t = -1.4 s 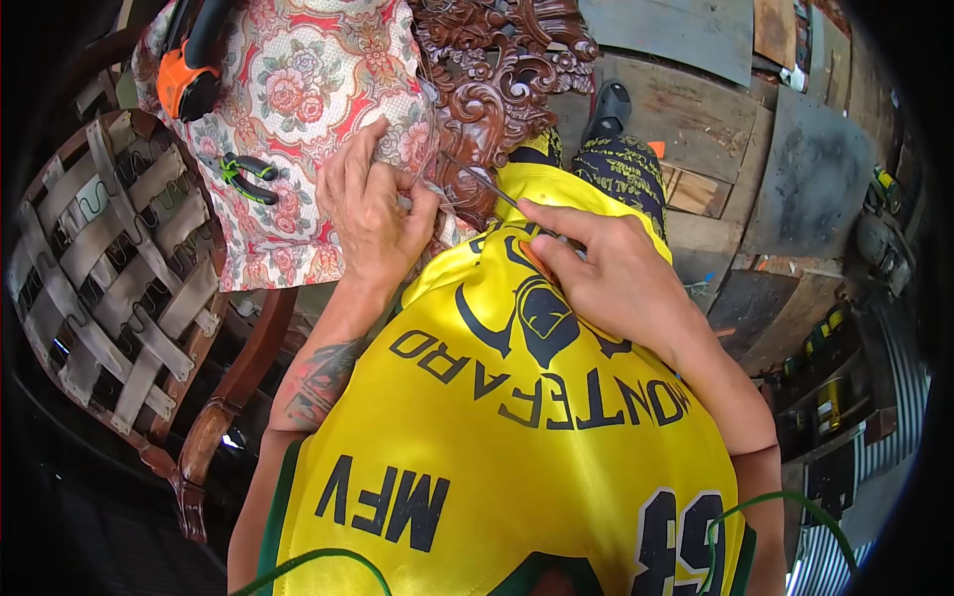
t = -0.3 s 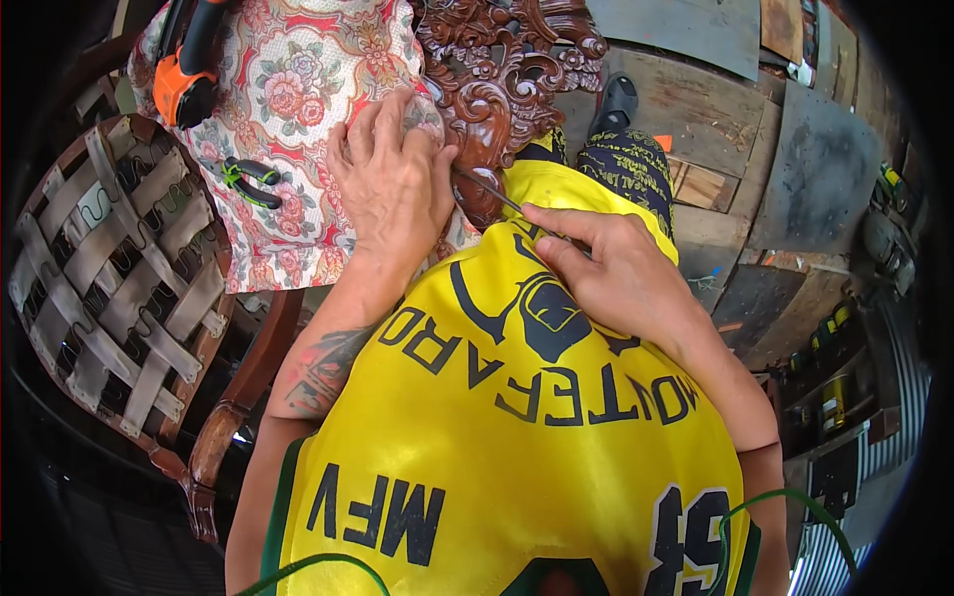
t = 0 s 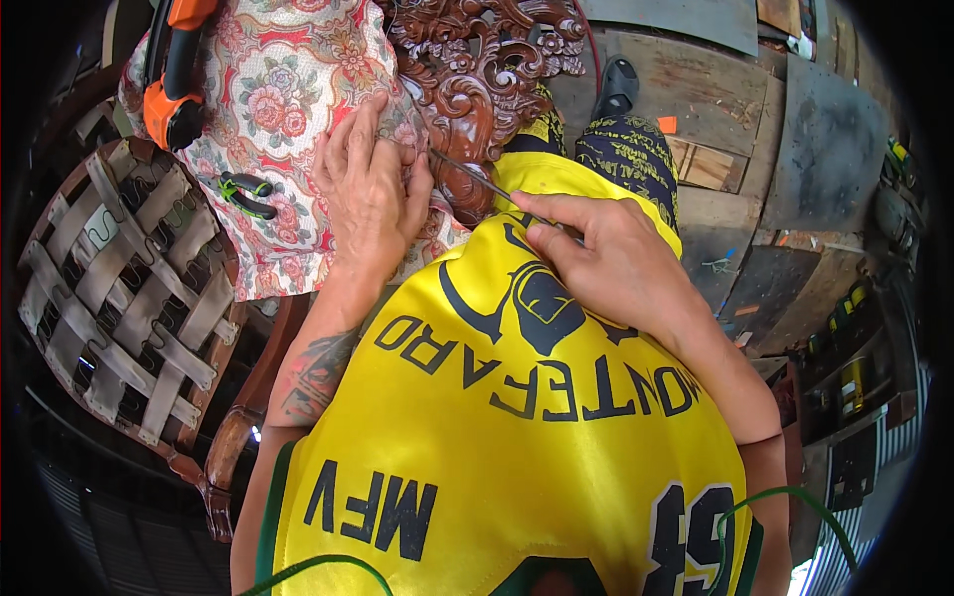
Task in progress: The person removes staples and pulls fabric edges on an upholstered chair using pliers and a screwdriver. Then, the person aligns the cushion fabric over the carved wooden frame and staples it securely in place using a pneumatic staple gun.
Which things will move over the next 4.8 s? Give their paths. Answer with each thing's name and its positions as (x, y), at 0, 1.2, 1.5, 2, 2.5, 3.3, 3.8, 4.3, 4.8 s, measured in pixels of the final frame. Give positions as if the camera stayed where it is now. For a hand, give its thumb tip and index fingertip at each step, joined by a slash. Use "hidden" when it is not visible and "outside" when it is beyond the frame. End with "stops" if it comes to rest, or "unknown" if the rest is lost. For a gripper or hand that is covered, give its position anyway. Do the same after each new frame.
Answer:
yellow-handled screwdriver: (514, 201) (502, 194) (487, 182) (550, 243) (554, 244) (429, 171) (454, 135) (575, 183) (601, 160)
green and black needle-nose pliers: (234, 189) (234, 189) (234, 189) (234, 189) (234, 189) (142, 587) (548, 218) (637, 212) (662, 189)
red floral upholstery fabric: (283, 134) (280, 139) (280, 140) (273, 186) stops
left hand: (419, 163)/(402, 155) (418, 161)/(405, 154) (416, 162)/(408, 152) (549, 243)/(538, 190) (567, 243)/(541, 230) (479, 141)/(457, 170) (513, 115)/(496, 123) (616, 172)/(575, 173) (605, 160)/(592, 146)
right hand: (543, 231)/(527, 204) (534, 216)/(524, 199) (517, 200)/(509, 176) (469, 74)/(510, 81) (213, 191)/(253, 127) outside/(90, 441) (548, 262)/(622, 211) (626, 233)/(661, 223) (657, 214)/(673, 199)

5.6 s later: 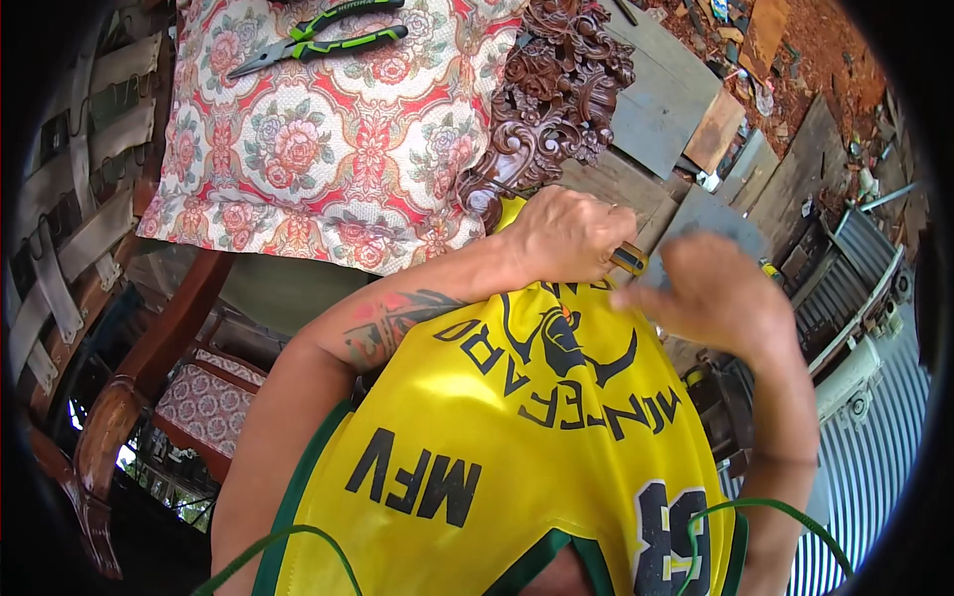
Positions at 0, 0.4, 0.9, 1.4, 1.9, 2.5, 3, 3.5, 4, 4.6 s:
yellow-handled screwdriver: (626, 258) (618, 268) (565, 246) (555, 246) (551, 240) (552, 239) (563, 252) (644, 156) (580, 40) (661, 140)
red floral upholstery fabric: (335, 127) (335, 127) (335, 127) (335, 127) (335, 127) (335, 127) (335, 127) (366, 102) (374, 75) (374, 76)
left hand: (613, 248)/(618, 236) (608, 267)/(605, 245) (560, 225)/(535, 228) (556, 229)/(534, 231) (550, 234)/(537, 228) (544, 233)/(533, 227) (544, 235)/(537, 227) (485, 199)/(482, 177) (476, 200)/(480, 183) (477, 198)/(481, 179)
right hand: (622, 293)/(670, 269) (603, 272)/(632, 287) (570, 259)/(583, 247) (564, 258)/(563, 252) (561, 249)/(555, 244) (555, 249)/(559, 228) (570, 225)/(553, 254) (647, 191)/(636, 187) (590, 75)/(602, 62) (676, 166)/(679, 148)

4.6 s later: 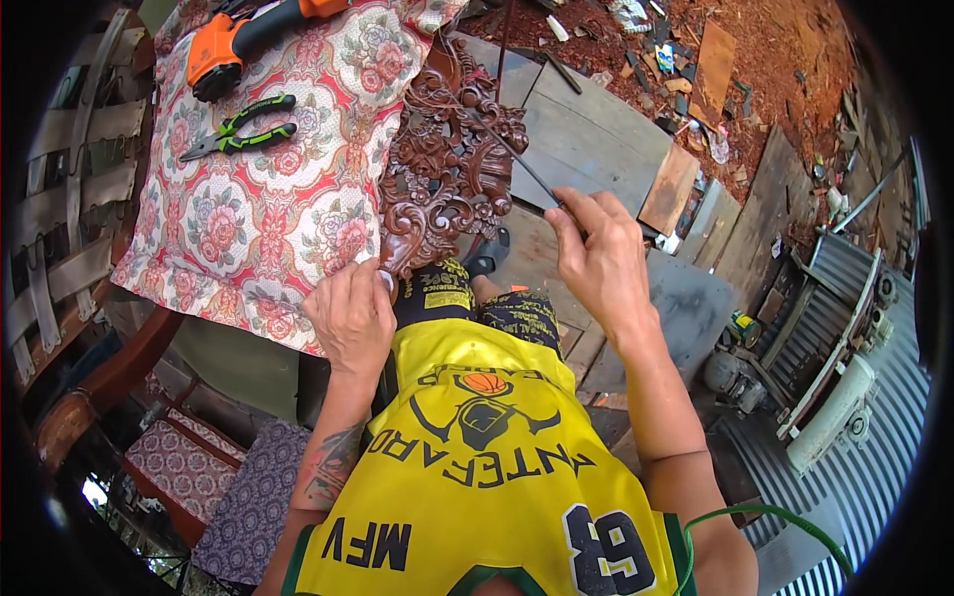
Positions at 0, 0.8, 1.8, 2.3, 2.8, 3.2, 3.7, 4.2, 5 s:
yellow-handled screwdriver: (549, 194) hidden (475, 112) stops
green and black needle-nose pliers: (230, 139) (233, 139) (414, 296) (422, 288) (463, 291) (449, 287) (479, 273) (456, 285) (427, 288)
red floral upholstery fabric: (271, 171) (265, 195) (269, 233) stops
left hand: (372, 278)/(372, 260) (373, 282)/(368, 258) (367, 284)/(357, 253) (367, 282)/(357, 253) (376, 284)/(370, 250) (386, 291)/(370, 259) (418, 319)/(410, 311) (400, 296)/(389, 271) (368, 292)/(352, 253)
right hand: (557, 216)/(561, 197) (255, 159)/(251, 126) (414, 314)/(419, 322) (423, 306)/(429, 312) (459, 309)/(459, 313) (445, 303)/(446, 307) (470, 293)/(467, 293) (451, 304)/(451, 307) (425, 303)/(429, 310)

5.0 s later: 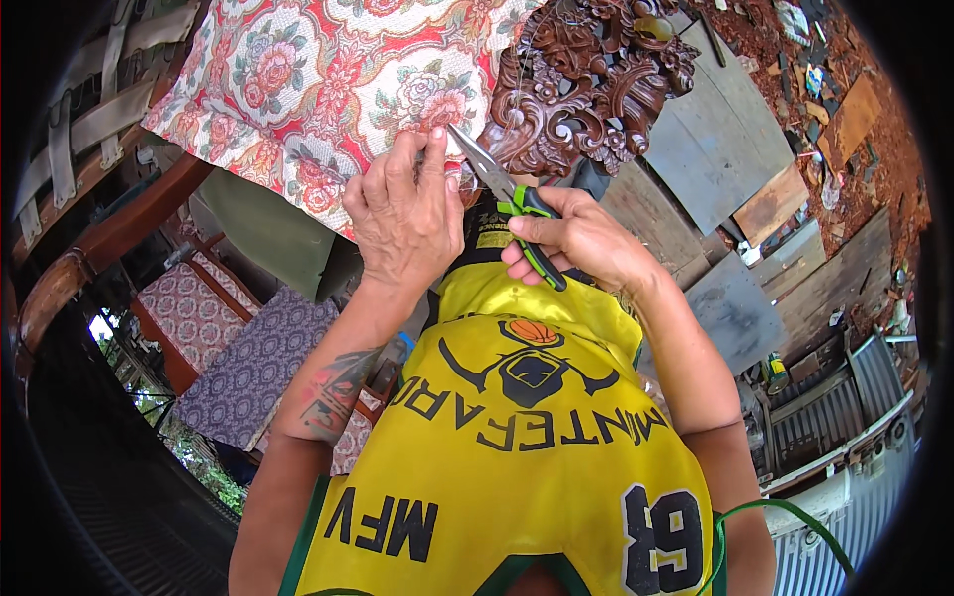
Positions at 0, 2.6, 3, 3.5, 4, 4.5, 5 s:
green and black needle-nose pliers: (517, 203) (530, 173) (534, 184) (526, 185) (518, 194) (520, 227) (712, 319)
red floral upholstery fabric: (340, 77) (323, 61) (331, 71) (329, 73) (329, 74) (339, 76) (328, 74)
right hand: (510, 219)/(511, 229) (531, 196)/(558, 205) (519, 199)/(541, 232) (546, 211)/(566, 200) (508, 197)/(517, 242) (498, 246)/(538, 271) (693, 312)/(693, 296)

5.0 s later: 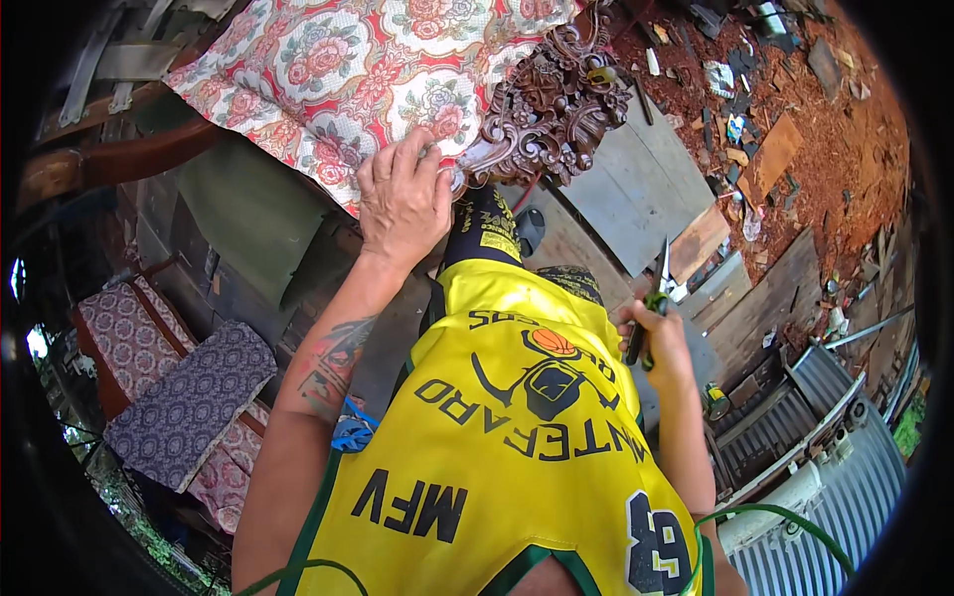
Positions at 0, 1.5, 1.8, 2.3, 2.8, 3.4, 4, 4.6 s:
green and black needle-nose pliers: (654, 302) outside outside outside outside outside hidden hidden
orange pneumatic staple gun: hidden hidden hidden hidden outside outside (648, 167) (586, 259)
red floral upholstery fabric: (376, 72) (379, 72) (387, 63) (370, 70) (402, 20) (368, 43) (364, 84) (371, 77)
left hand: (440, 179)/(438, 155) (417, 155)/(411, 149) (418, 129)/(455, 104) (423, 112)/(451, 90) (420, 126)/(441, 102) (413, 100)/(440, 76) (431, 133)/(459, 116) (430, 152)/(428, 142)
right hand: (637, 300)/(634, 292) (476, 168)/(476, 156) (473, 175)/(460, 145) (468, 181)/(447, 147) (582, 1)/outside outside (627, 232)/(637, 192) (594, 317)/(593, 237)

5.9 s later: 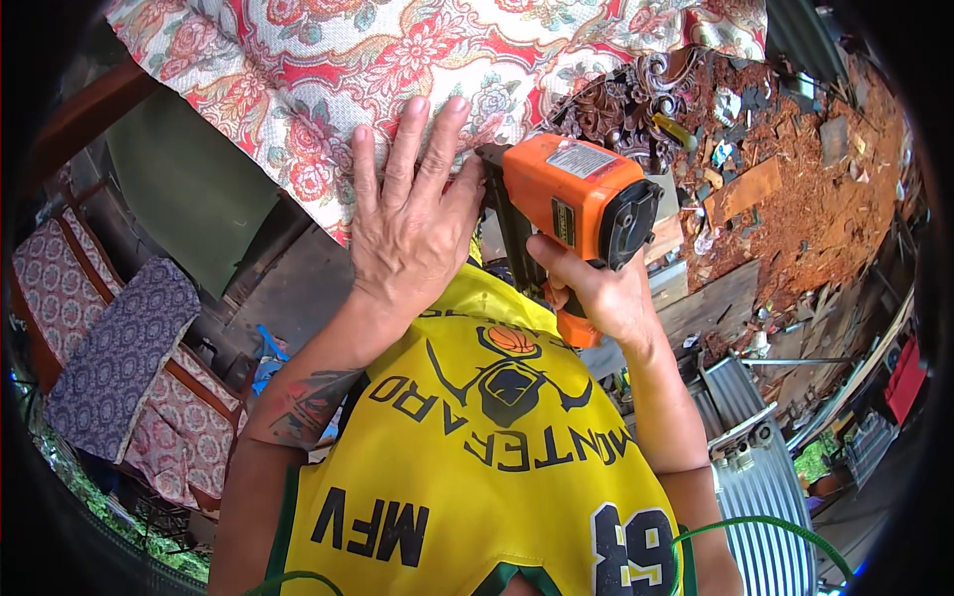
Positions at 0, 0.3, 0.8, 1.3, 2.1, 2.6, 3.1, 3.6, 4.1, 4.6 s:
orange pneumatic staple gun: (574, 197) (576, 196) (571, 189) (605, 213) (603, 272) (604, 244) (562, 198) (552, 183) (565, 199) (618, 330)
red floral upholstery fabric: (405, 63) (414, 60) (419, 58) (414, 55) (385, 55) (385, 58) (405, 63) (406, 68) (405, 68) (386, 54)
left hand: (472, 189)/(472, 165) (474, 190)/(472, 165) (473, 189)/(473, 164) (471, 192)/(472, 169) (449, 197)/(465, 153) (450, 199)/(458, 167) (463, 198)/(459, 169) (462, 197)/(455, 178) (462, 193)/(460, 173) (441, 201)/(439, 192)
right hand: (528, 254)/(534, 229) (529, 245)/(534, 227) (529, 244)/(534, 205) (547, 266)/(555, 235) (545, 311)/(556, 279) (550, 292)/(553, 247) (522, 250)/(527, 232) (510, 238)/(521, 233) (522, 249)/(524, 212) (590, 361)/(594, 345)

